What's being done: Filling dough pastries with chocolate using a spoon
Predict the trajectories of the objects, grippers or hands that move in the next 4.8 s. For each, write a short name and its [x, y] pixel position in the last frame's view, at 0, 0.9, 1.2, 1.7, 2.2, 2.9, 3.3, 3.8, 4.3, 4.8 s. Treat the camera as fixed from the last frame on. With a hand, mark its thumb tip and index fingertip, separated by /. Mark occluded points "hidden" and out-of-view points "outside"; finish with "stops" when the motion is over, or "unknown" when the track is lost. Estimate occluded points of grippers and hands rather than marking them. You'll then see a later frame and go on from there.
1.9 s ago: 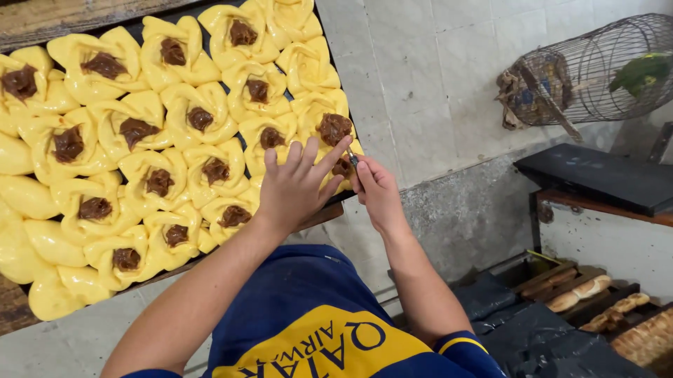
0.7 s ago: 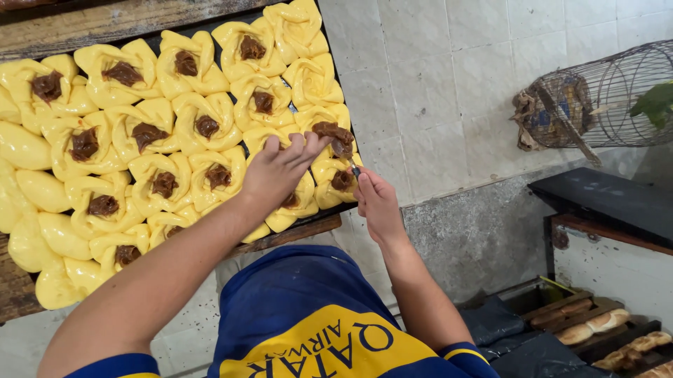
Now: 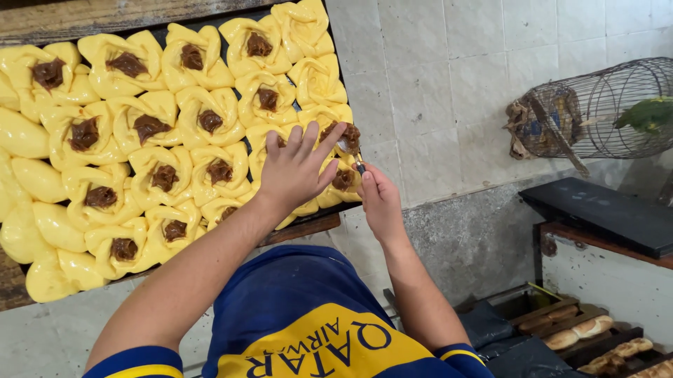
metal spoon with dark handle: [355, 156] [369, 161] [364, 165] [293, 162] [74, 214] hidden hidden hidden outside outside
left hand: [335, 159]/[344, 125] [324, 150]/[316, 130] [309, 138]/[303, 128] [53, 298]/[42, 278] outside outside outside outside outside outside
right hand: [366, 172]/[352, 162] [383, 176]/[369, 169] [375, 179]/[362, 173] [310, 175]/[300, 172] [101, 216]/[86, 214] outside outside outside outside outside

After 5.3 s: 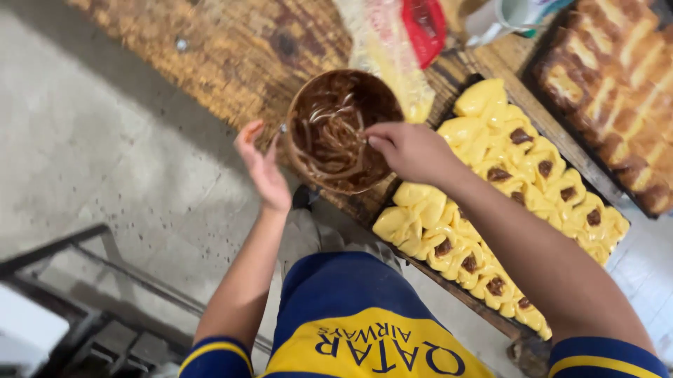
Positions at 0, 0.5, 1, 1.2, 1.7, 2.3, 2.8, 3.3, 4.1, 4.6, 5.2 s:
metal spoon with dark handle: [364, 141] [496, 208] [595, 296] [600, 308] [592, 307] [592, 303] [614, 301] [650, 307] [612, 286] [606, 288] [616, 297]
left hand: [256, 151]/[254, 125] [481, 236]/[503, 203] [592, 322]/[614, 299] [614, 340]/[635, 319] [586, 308]/[630, 313] [592, 291]/[615, 288] [622, 286]/[664, 287] outside/[669, 286] [632, 275]/[621, 266] [600, 275]/[617, 267] [609, 278]/[620, 265]
right hand: [370, 140]/[361, 139] [513, 234]/[504, 217] [603, 311]/[595, 292] [607, 327]/[598, 307] [597, 328]/[589, 309] [601, 323]/[591, 305] [618, 322]/[614, 307] [654, 328]/[643, 310] [619, 302]/[608, 288] [612, 302]/[603, 291] [622, 313]/[614, 300]

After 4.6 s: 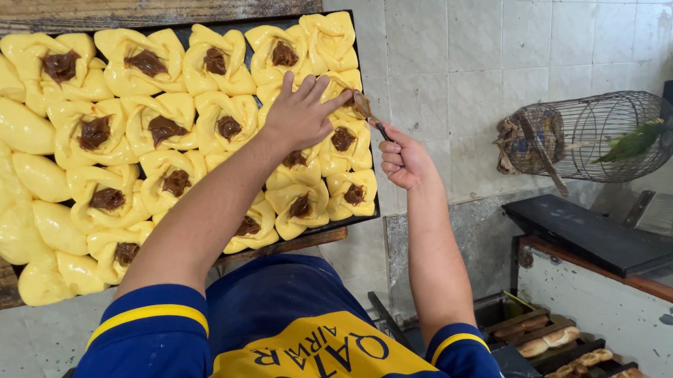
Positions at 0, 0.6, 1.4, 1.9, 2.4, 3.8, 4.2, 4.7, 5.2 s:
metal spoon with dark handle: [372, 118] [380, 122] [386, 142] [339, 147] outside outside outside outside outside
left hand: [331, 119]/[349, 90] [336, 116]/[347, 86] [313, 94]/[318, 86] outside outside outside outside outside outside
right hand: [387, 129]/[375, 123] [393, 136]/[386, 124] [401, 153]/[387, 144] [358, 164]/[350, 163] outside/[4, 248] outside outside outside outside

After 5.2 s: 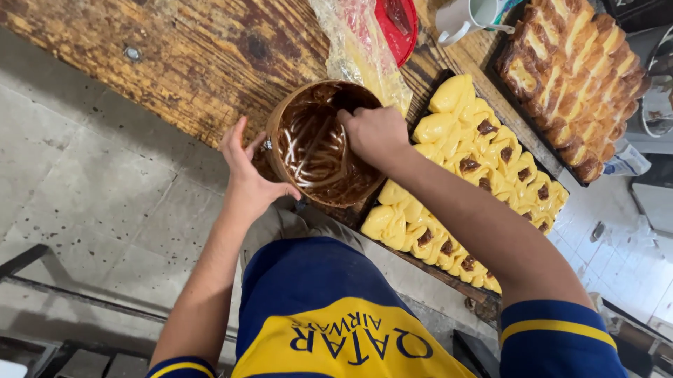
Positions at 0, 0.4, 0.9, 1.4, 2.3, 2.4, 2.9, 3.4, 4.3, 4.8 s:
metal spoon with dark handle: [343, 134] [328, 117] [321, 119] [325, 124] [331, 135] [347, 154] [477, 158] [538, 236] [576, 249] [574, 240]
brown tub of chocolate filling: [327, 145] [328, 144] [331, 142] [328, 142] [324, 132] [323, 132] [299, 142] stops
left hand: [303, 204]/[240, 119] [305, 198]/[241, 117] [309, 198]/[243, 114] [305, 200]/[242, 115] [306, 189]/[245, 130] [306, 189]/[247, 135] [311, 204]/[294, 168] [519, 267]/[536, 245] [577, 244]/[597, 250] [575, 224]/[584, 224]
right hand: [354, 126]/[347, 118] [347, 125]/[337, 121] [331, 123]/[320, 122] [316, 130]/[311, 125] [350, 148]/[354, 149] [352, 154]/[362, 156] [488, 180]/[461, 170] [543, 251]/[524, 241] [579, 260]/[569, 249] [578, 253]/[566, 243]

